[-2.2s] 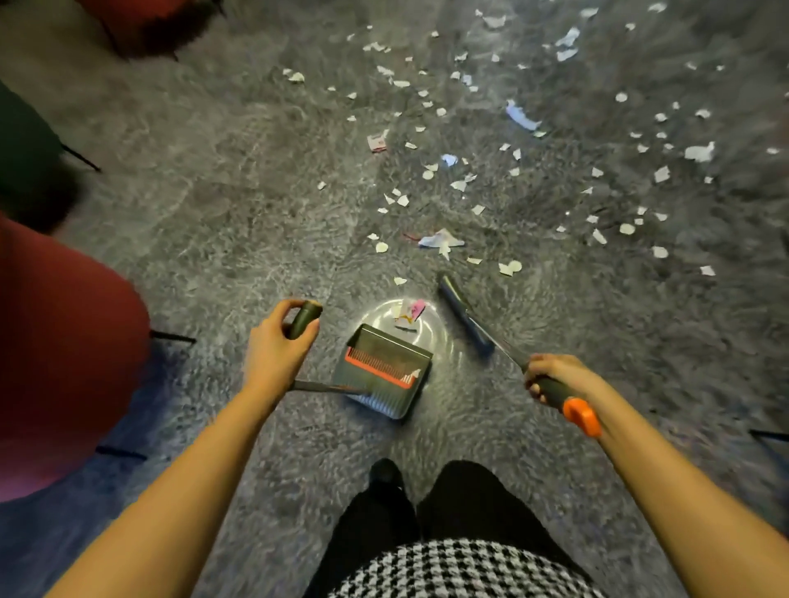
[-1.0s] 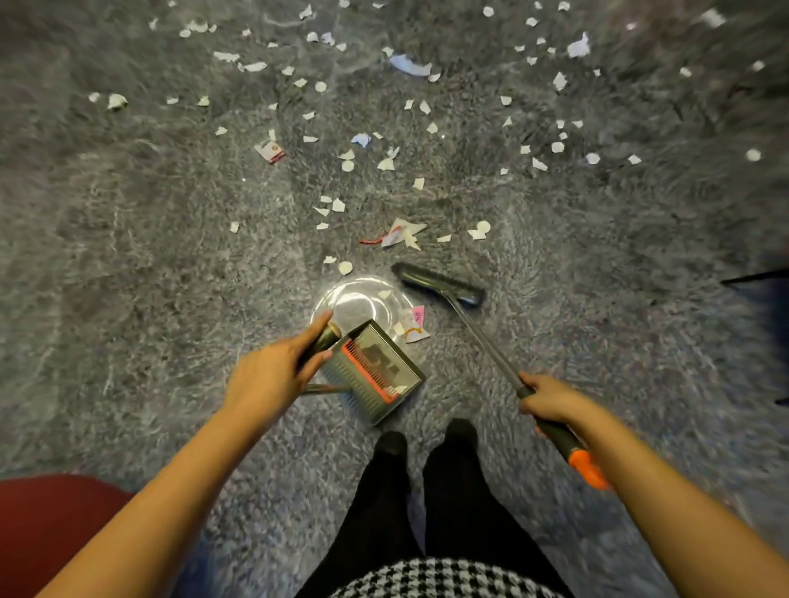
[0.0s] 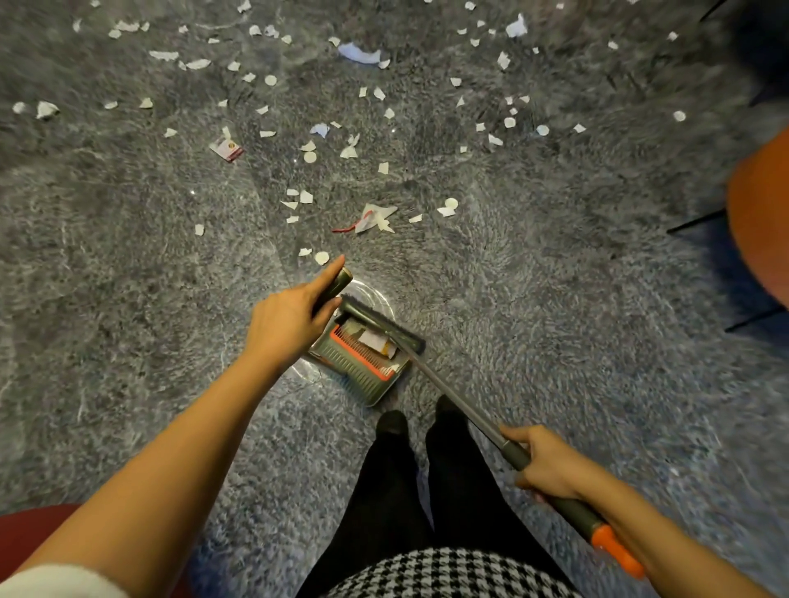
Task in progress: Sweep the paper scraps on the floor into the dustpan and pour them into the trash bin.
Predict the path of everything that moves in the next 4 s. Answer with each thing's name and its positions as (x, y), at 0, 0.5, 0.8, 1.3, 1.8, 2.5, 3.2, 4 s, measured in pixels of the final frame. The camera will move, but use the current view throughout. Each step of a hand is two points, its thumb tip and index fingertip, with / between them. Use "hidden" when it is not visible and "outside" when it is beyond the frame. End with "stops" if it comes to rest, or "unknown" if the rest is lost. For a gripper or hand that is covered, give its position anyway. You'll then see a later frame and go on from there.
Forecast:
green long-handled dustpan with orange comb: (360, 359) (354, 357) (327, 336) (249, 219) (195, 161) (125, 148) (109, 163) (109, 171)
green broom with orange handle tip: (466, 408) (478, 359) (465, 295) (431, 186) (368, 156) (275, 199) (208, 250) (208, 255)
pink and white wrapper: (376, 343) (365, 347) (351, 333) (289, 286) (279, 267) (271, 259) stops
crumpled white wrapper with red strip: (372, 218) (372, 218) (372, 218) (372, 218) (372, 218) (354, 219) (292, 245) (290, 245)
round white paper scrap: (322, 258) (322, 258) (322, 258) (322, 258) (322, 258) (322, 258) (274, 233) (139, 161)
left hand: (340, 298)/(341, 253) (315, 295)/(311, 246) (248, 253)/(235, 206) (179, 155)/(170, 118) (137, 108)/(143, 75) (118, 96)/(132, 66) (120, 85)/(134, 56) (117, 98)/(131, 66)
right hand: (515, 480)/(494, 423) (529, 427)/(508, 381) (505, 354)/(497, 314) (451, 227)/(450, 224) (372, 191)/(370, 186) (260, 225)/(273, 229) (188, 296)/(205, 288) (185, 303)/(205, 291)

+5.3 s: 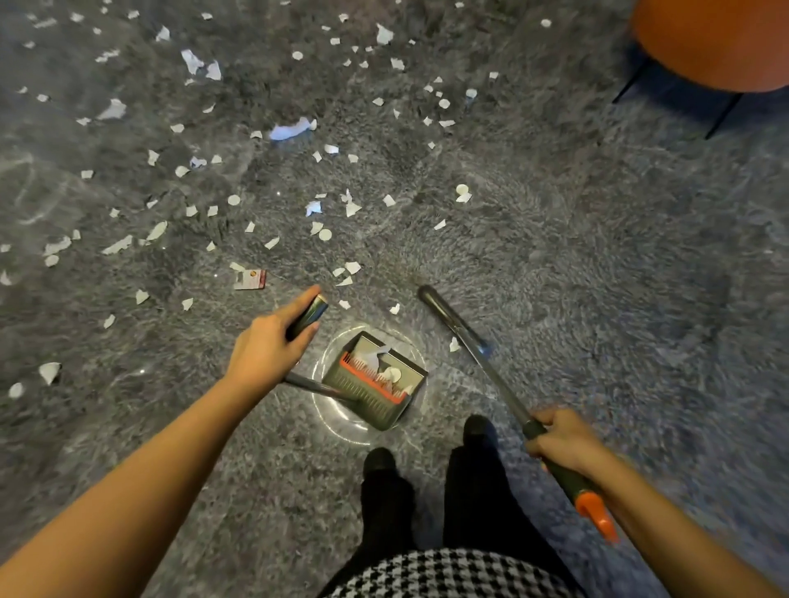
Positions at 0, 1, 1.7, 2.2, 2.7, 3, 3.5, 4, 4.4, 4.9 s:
green long-handled dustpan with orange comb: (374, 380) (319, 371) (315, 392) (257, 399) (259, 335) (262, 328) (263, 338) (260, 343) (258, 341) (224, 351)
green broom with orange handle tip: (503, 388) (433, 362) (435, 409) (398, 322) (374, 268) (376, 288) (388, 353) (387, 335) (376, 353) (344, 294)
crumpled white wrapper with red strip: (370, 356) (347, 351) (344, 353) (308, 358) (302, 336) (302, 334) hidden hidden hidden hidden
round white paper scrap: (392, 374) (335, 364) hidden hidden hidden hidden hidden hidden hidden hidden
left hand: (316, 325)/(315, 284) (303, 292)/(299, 256) (283, 328)/(280, 289) (201, 360)/(181, 323) (221, 289)/(207, 257) (217, 281)/(203, 249) (214, 281)/(201, 250) (211, 280)/(199, 247) (211, 278)/(198, 247) (122, 345)/(90, 309)
right hand: (534, 455)/(525, 442) (454, 412)/(455, 401) (491, 476)/(469, 423) (430, 364)/(427, 342) (403, 297)/(401, 291) (404, 319)/(404, 313) (428, 395)/(418, 375) (429, 382)/(412, 346) (419, 396)/(403, 371) (384, 322)/(364, 297)

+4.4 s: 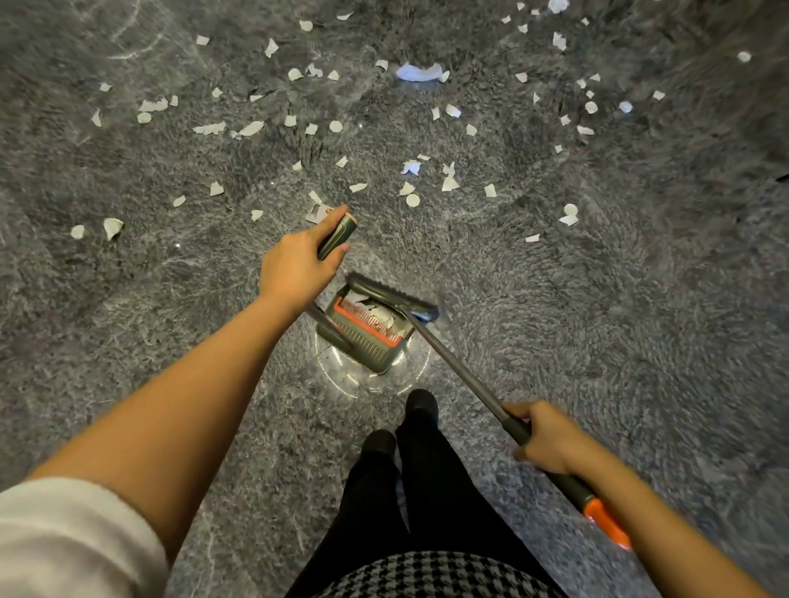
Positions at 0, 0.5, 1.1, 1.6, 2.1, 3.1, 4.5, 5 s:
green long-handled dustpan with orange comb: (366, 327) (337, 330) (189, 367) (123, 354) (126, 361) (113, 375) (111, 382) (94, 378)
green broom with orange handle tip: (475, 383) (467, 309) (350, 245) (314, 339) (314, 352) (268, 437) (254, 402) (230, 399)
small red and white card packet: (317, 213) (317, 213) (308, 216) (303, 253) (292, 284) (250, 337) hidden hidden
left hand: (345, 242)/(343, 202) (241, 285)/(224, 235) (102, 350)/(78, 299) (76, 306)/(71, 260) (85, 290)/(82, 246) (83, 295)/(80, 253) (81, 304)/(78, 260) (73, 300)/(68, 255)
right hand: (513, 456)/(495, 415) (504, 361)/(485, 320) (377, 278)/(381, 266) (334, 398)/(342, 378) (333, 428)/(345, 378) (305, 527)/(292, 458) (282, 480)/(282, 416) (255, 463)/(257, 410)

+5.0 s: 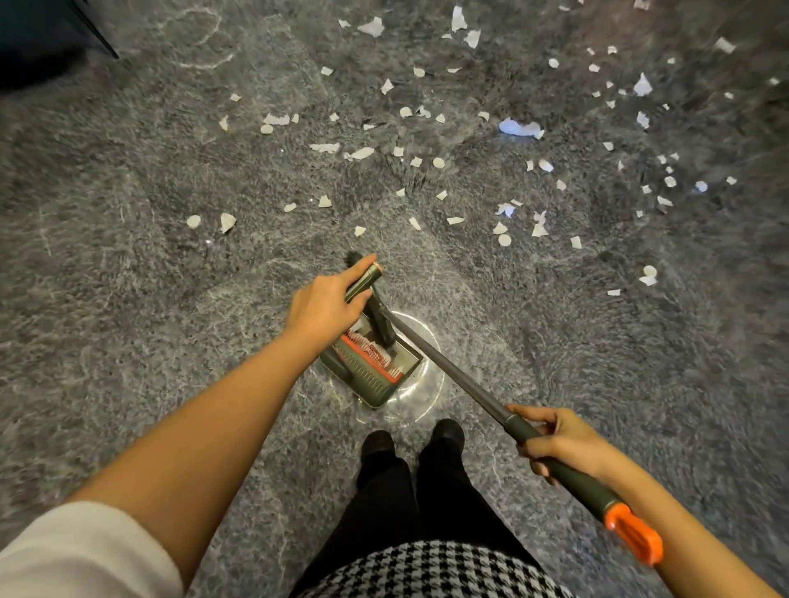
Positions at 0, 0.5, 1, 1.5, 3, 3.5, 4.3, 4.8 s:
green long-handled dustpan with orange comb: (370, 359) (303, 328) (151, 220) (28, 154) outside outside outside outside
green broom with orange handle tip: (481, 397) (413, 295) (293, 171) (188, 107) (64, 159) (90, 183) (59, 167) (79, 98)
left hand: (366, 287)/(370, 248) (217, 259)/(202, 217) (49, 175)/(17, 139) outside outside outside outside outside
right hand: (527, 458)/(502, 410) (452, 344)/(437, 308) (329, 198)/(322, 181) (214, 125)/(220, 117) (65, 181)/(88, 170) (83, 213)/(110, 202) (58, 200)/(78, 182) (75, 124)/(103, 115)

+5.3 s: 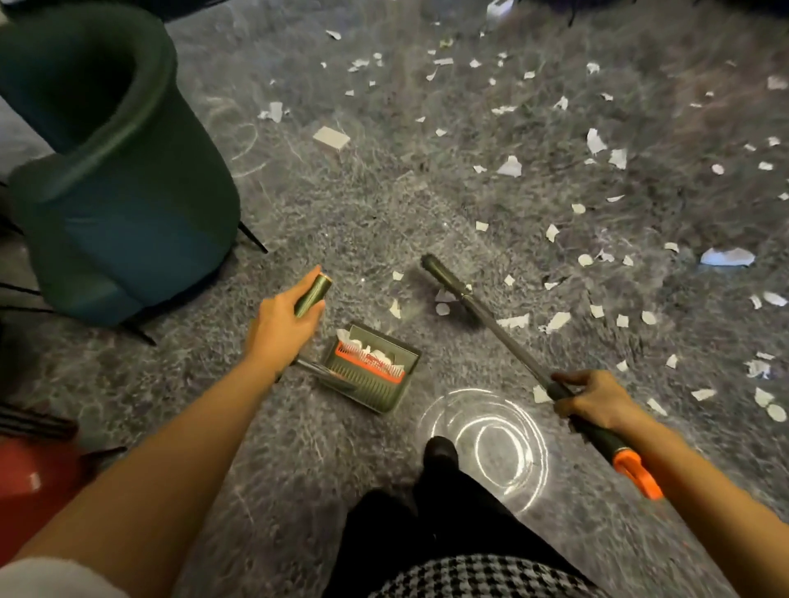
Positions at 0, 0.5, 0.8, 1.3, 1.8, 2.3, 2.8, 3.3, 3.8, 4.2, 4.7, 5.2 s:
green long-handled dustpan with orange comb: (369, 366) (317, 251) (292, 224) (288, 224) (283, 230) (296, 235) (304, 238) (305, 242) (306, 244) (303, 244) (329, 232) (513, 169)
green broom with orange handle tip: (524, 359) (420, 246) (367, 256) (345, 293) (351, 293) (398, 301) (355, 326) (369, 318) (356, 336) (357, 351) (403, 320) (564, 287)
left hand: (321, 301)/(314, 265) (291, 205)/(296, 178) (297, 175)/(304, 149) (297, 174)/(306, 149) (299, 185)/(308, 157) (317, 196)/(335, 171) (332, 194)/(350, 172) (330, 197)/(349, 172) (329, 197)/(348, 172) (326, 199)/(345, 173) (328, 184)/(337, 148) (516, 120)/(516, 103)
right hand: (558, 416)/(547, 379) (420, 276)/(429, 266) (362, 286)/(369, 285) (346, 326)/(352, 317) (346, 341)/(361, 314) (381, 338)/(403, 330) (338, 365)/(350, 354) (346, 358)/(372, 343) (343, 374)/(359, 364) (338, 397)/(355, 383) (383, 376)/(411, 347) (531, 355)/(560, 323)

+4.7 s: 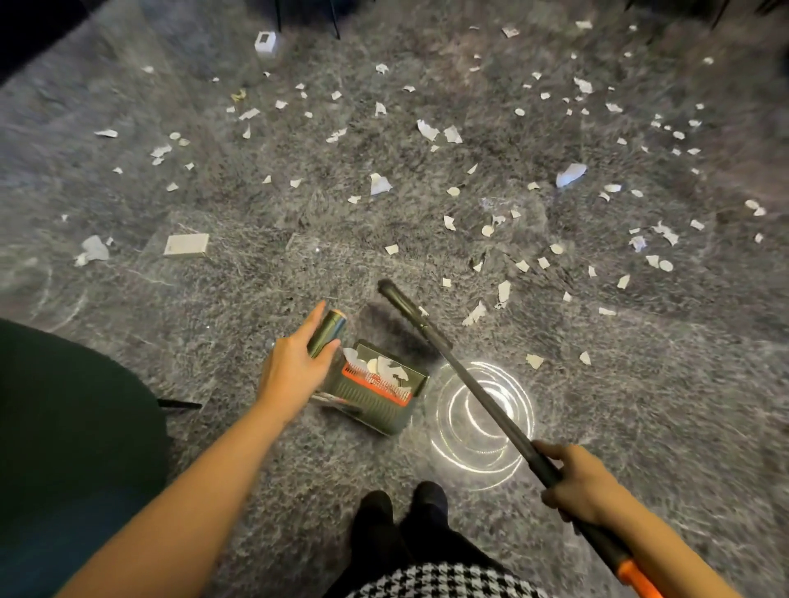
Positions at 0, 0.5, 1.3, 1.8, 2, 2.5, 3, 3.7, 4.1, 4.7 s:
green long-handled dustpan with orange comb: (374, 388) (533, 236) outside outside outside outside outside outside outside outside
green broom with orange handle tip: (503, 422) (627, 310) outside outside outside outside outside outside outside outside
left hand: (336, 338)/(320, 296) (516, 193)/(498, 175) outside outside outside outside outside outside outside outside
right hand: (550, 498)/(529, 442) (659, 390)/(642, 341) outside outside outside outside outside outside outside outside

